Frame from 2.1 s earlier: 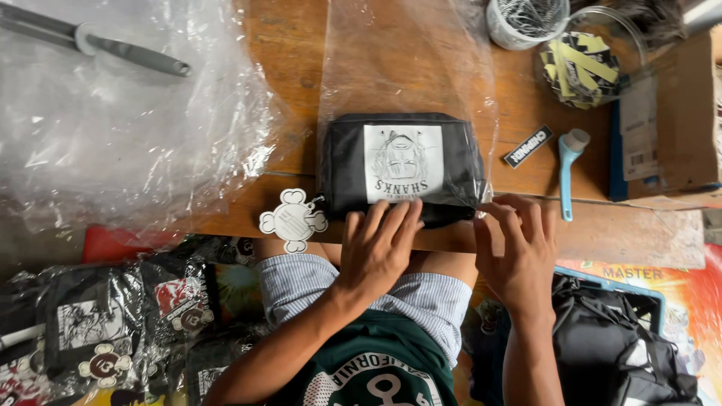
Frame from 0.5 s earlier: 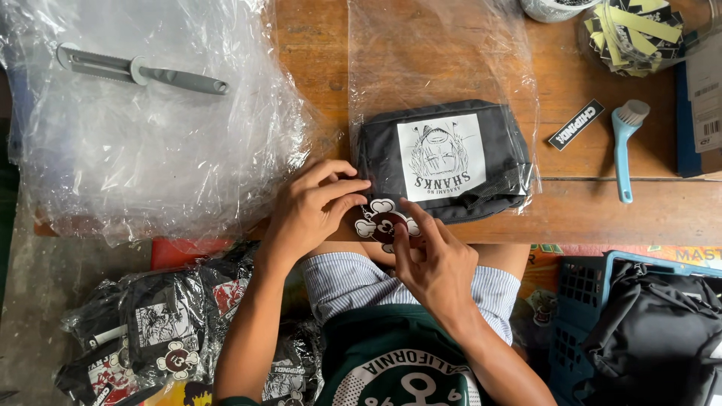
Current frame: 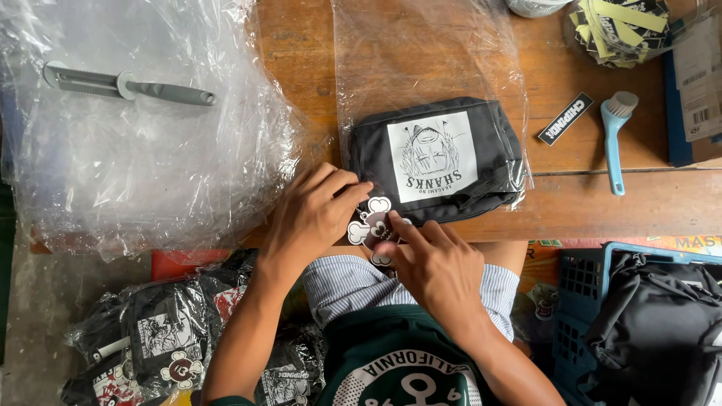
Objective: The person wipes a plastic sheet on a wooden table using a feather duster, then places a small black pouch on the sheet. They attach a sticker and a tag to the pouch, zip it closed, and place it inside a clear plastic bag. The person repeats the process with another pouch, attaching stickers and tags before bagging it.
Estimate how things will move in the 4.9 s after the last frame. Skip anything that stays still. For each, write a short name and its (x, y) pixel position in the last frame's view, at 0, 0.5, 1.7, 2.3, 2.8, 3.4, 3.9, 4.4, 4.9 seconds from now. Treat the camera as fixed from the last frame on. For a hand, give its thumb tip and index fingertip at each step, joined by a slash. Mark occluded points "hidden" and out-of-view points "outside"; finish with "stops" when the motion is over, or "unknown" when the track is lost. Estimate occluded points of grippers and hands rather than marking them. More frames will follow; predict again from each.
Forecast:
black pouch with white Shanks print: (435, 161) (435, 154) (439, 140) (439, 139) (441, 137) (441, 138) (441, 135) (426, 123) (422, 106)
skull and crossbones tag: (378, 229) (388, 216) (392, 180) (396, 173) (394, 171) (393, 173) (391, 170) (370, 158) (364, 123)
clear plastic bag: (429, 90) (431, 85) (434, 83) (432, 83) (434, 83) (433, 83) (434, 87) (423, 83) (428, 72)
left hand: (361, 194)/(368, 193) (364, 193)/(363, 194) (355, 193)/(340, 158) (362, 196)/(347, 181) (362, 204)/(343, 204) (378, 216)/(363, 206) (360, 206)/(347, 217) (357, 202)/(347, 216) (361, 203)/(352, 213)
right hand: (386, 245)/(390, 219) (377, 242)/(386, 221) (410, 202)/(395, 186) (421, 194)/(406, 180) (416, 191)/(402, 179) (411, 192)/(400, 182) (397, 194)/(395, 182) (383, 187)/(377, 167) (377, 170)/(376, 124)

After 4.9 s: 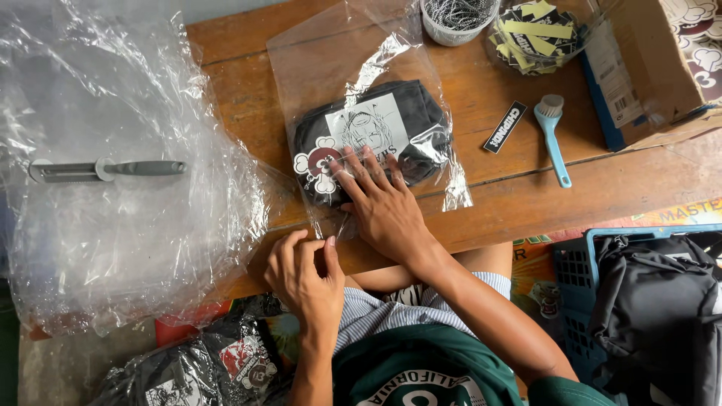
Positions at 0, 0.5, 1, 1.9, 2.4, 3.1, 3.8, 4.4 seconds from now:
black pouch with white Shanks print: (370, 140) (371, 130) (361, 116) (356, 58) (357, 49) (364, 90) (365, 58) (371, 54)
skull and crossbones tag: (323, 164) (327, 153) (322, 146) (309, 75) (309, 72) (316, 114) (319, 85) (325, 86)
clear plastic bag: (363, 113) (365, 105) (364, 103) (363, 111) (365, 111) (370, 127) (378, 125) (380, 122)
left hand: (330, 237)/(324, 248) (372, 243)/(370, 220) (382, 247)/(373, 220) (380, 245)/(375, 214) (381, 248)/(379, 223) (434, 274)/(422, 257) (422, 269)/(416, 244) (421, 267)/(414, 243)
right hand: (342, 204)/(331, 163) (374, 226)/(354, 176) (360, 203)/(335, 156) (320, 143)/(327, 94) (316, 134)/(326, 88) (333, 167)/(340, 120) (331, 128)/(349, 82) (335, 138)/(350, 86)

